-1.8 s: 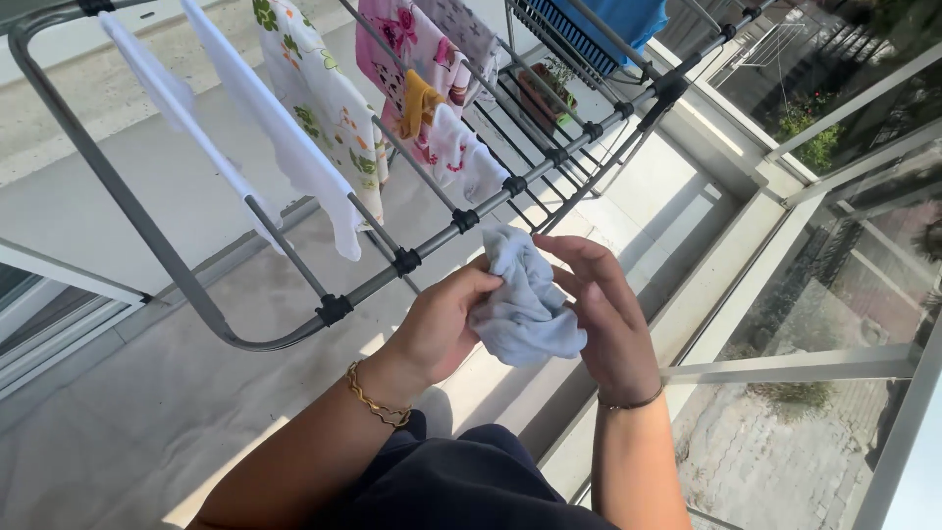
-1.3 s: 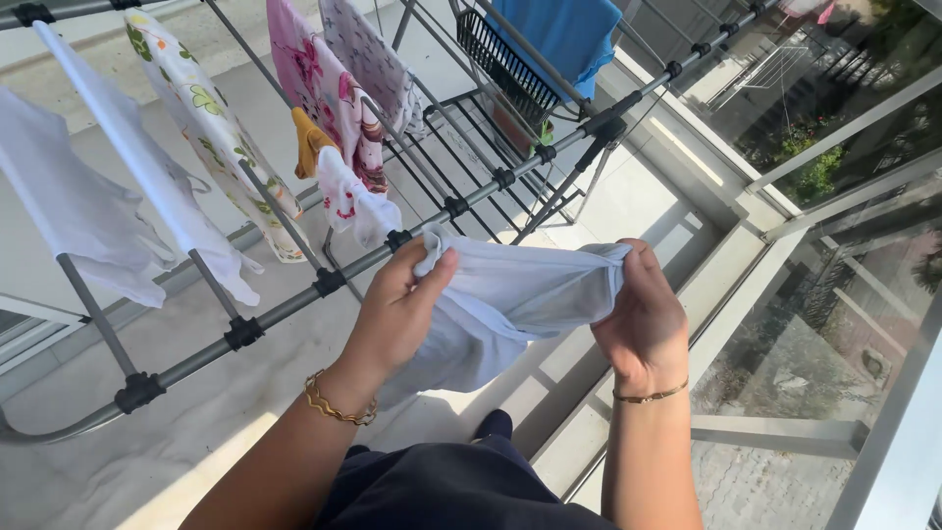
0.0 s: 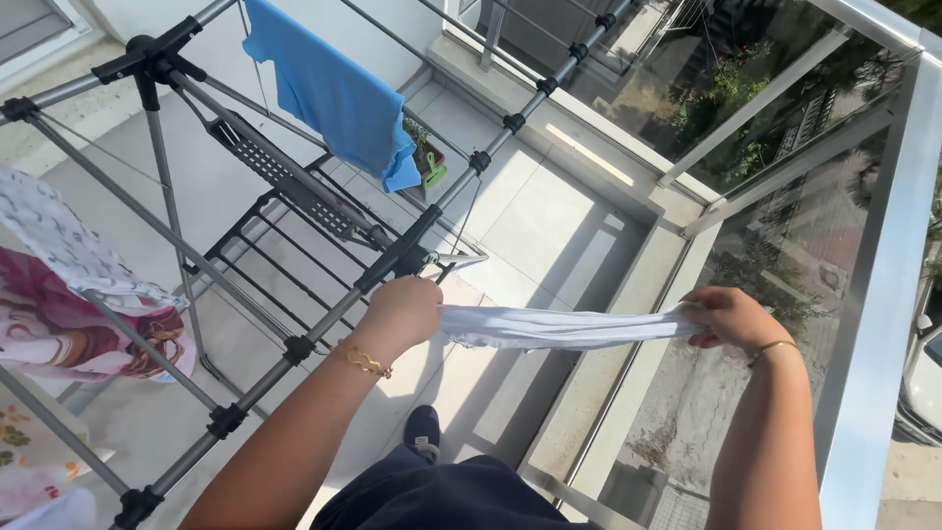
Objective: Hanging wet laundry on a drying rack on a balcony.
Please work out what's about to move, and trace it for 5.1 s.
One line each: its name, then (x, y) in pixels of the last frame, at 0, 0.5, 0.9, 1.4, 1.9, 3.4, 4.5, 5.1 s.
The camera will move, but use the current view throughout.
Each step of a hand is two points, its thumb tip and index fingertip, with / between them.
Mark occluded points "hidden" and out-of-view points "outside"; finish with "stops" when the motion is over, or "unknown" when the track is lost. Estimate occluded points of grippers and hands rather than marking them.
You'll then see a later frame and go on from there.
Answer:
pale blue-white garment: (559, 327) (514, 332) (521, 282) outside outside outside stops
left hand: (440, 298)/(443, 295) (473, 267)/(498, 256) (435, 230)/(456, 228) outside outside unknown
right hand: (704, 295)/(697, 287) (625, 380)/(611, 389) (644, 273)/(626, 266) (521, 150)/(566, 61) (457, 59)/(466, 29) (427, 75)/(405, 79) (420, 148)/(414, 133) outside

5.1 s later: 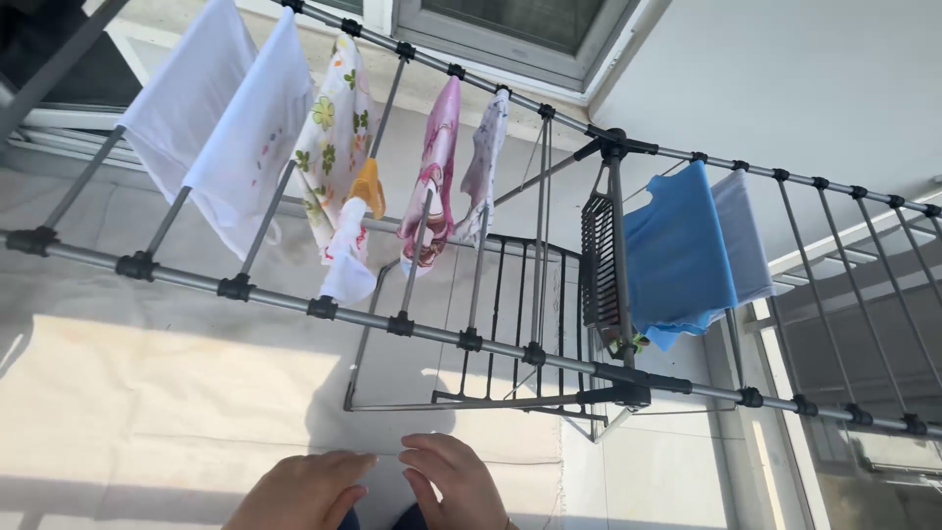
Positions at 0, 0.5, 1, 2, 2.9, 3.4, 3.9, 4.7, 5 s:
small white sock with pink patches: hidden outside outside outside outside outside (219, 307) (406, 180) (437, 159)
left hand: (360, 480)/(371, 454) outside outside outside outside outside/(10, 435) (218, 251)/(238, 265) (421, 158)/(422, 154) (416, 176)/(417, 167)
right hand: (411, 473)/(407, 457) outside outside outside outside (53, 501)/(77, 502) (341, 368)/(337, 372) (451, 174)/(465, 172) (446, 182)/(451, 169)

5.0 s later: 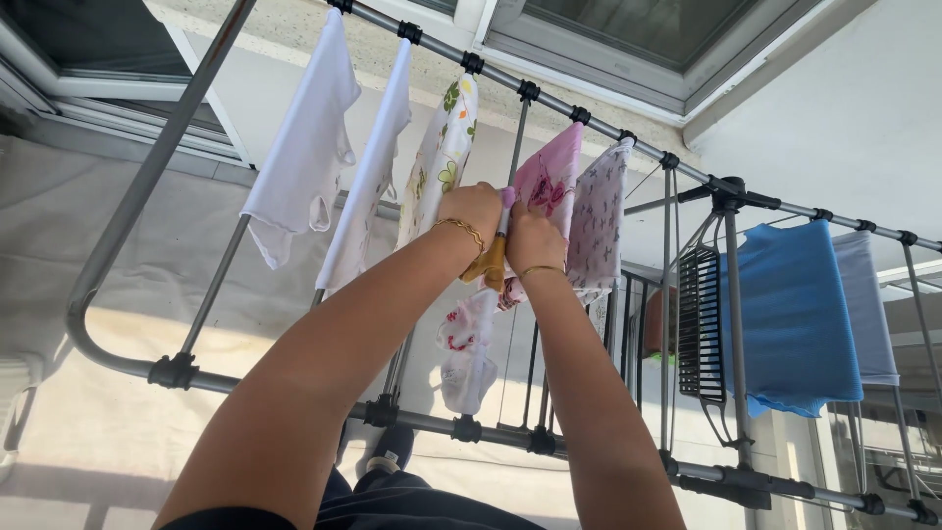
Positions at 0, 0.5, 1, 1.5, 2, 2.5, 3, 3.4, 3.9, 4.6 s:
small white sock with pink patches: (506, 206) (582, 306) stops
left hand: (480, 222)/(480, 210) (297, 303)/(310, 244) outside outside outside outside outside outside outside outside
right hand: (513, 229)/(518, 215) (409, 302)/(419, 280) outside outside outside outside outside outside outside outside

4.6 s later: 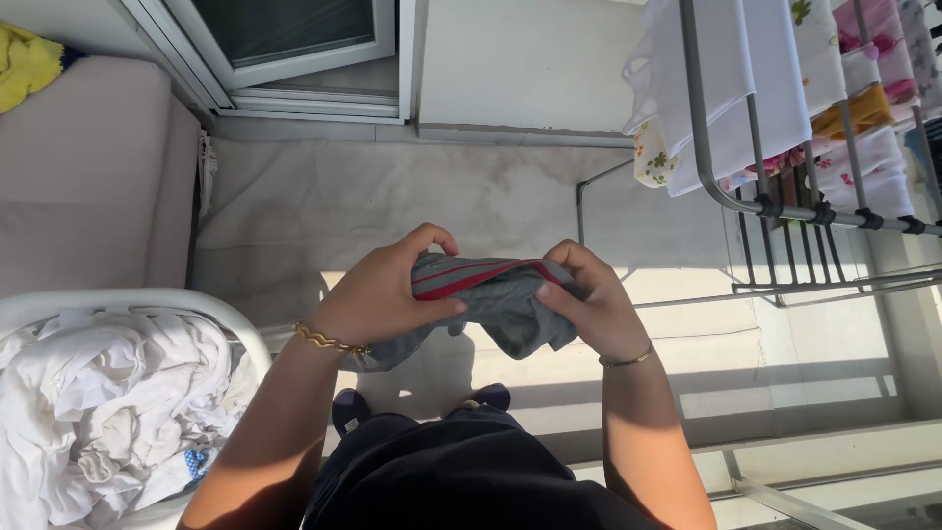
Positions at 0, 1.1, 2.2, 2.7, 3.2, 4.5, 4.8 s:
grey boxer briefs with red-striped waistband: (493, 299) outside outside outside outside outside (935, 69)
left hand: (465, 320)/(455, 261) outside outside outside unknown
right hand: (540, 292)/(544, 283) outside outside outside outside outside outside

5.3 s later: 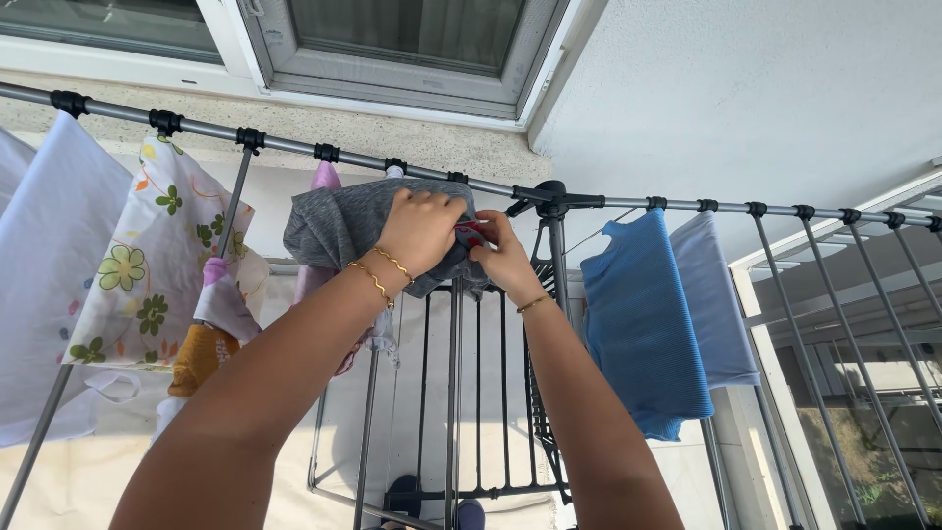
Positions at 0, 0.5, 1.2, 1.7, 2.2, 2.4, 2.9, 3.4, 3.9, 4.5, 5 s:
grey boxer briefs with red-striped waistband: (368, 225) (372, 223) (463, 228) (460, 239) (418, 286) stops
left hand: (442, 225)/(447, 217) (420, 264)/(429, 201) (443, 208)/(461, 227) (482, 224)/(454, 202) outside/(306, 489) outside outside outside outside outside outside
right hand: (475, 253)/(476, 216) (467, 239)/(472, 228) (485, 242)/(470, 252) (482, 272)/(478, 241) (399, 514)/(383, 470) outside outside outside outside outside outside

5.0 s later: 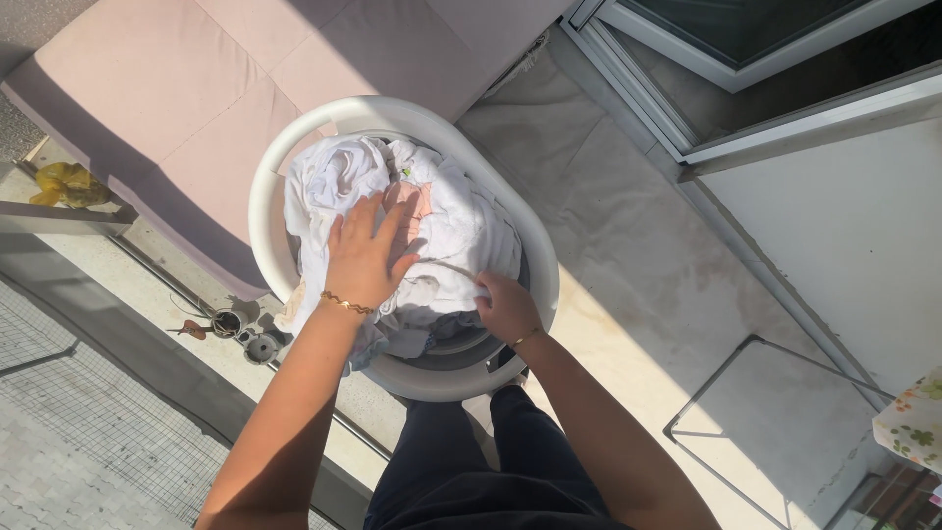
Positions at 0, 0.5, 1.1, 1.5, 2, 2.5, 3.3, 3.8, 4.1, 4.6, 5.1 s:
white towel with blue checked trim: (442, 283) (489, 306) (561, 355) (731, 388) outside outside outside outside outside outside outside
large crumpled white garment: (327, 213) (328, 218) (336, 269) (336, 269) hidden hidden hidden hidden hidden hidden hidden
left hand: (413, 265)/(399, 213) (377, 283)/(373, 260) (496, 317)/(503, 243) (572, 336)/(601, 265) outside outside outside outside outside outside outside
right hand: (478, 299)/(479, 285) (551, 300)/(550, 285) (561, 306)/(569, 274) (724, 408)/(783, 308) outside outside outside outside outside outside outside

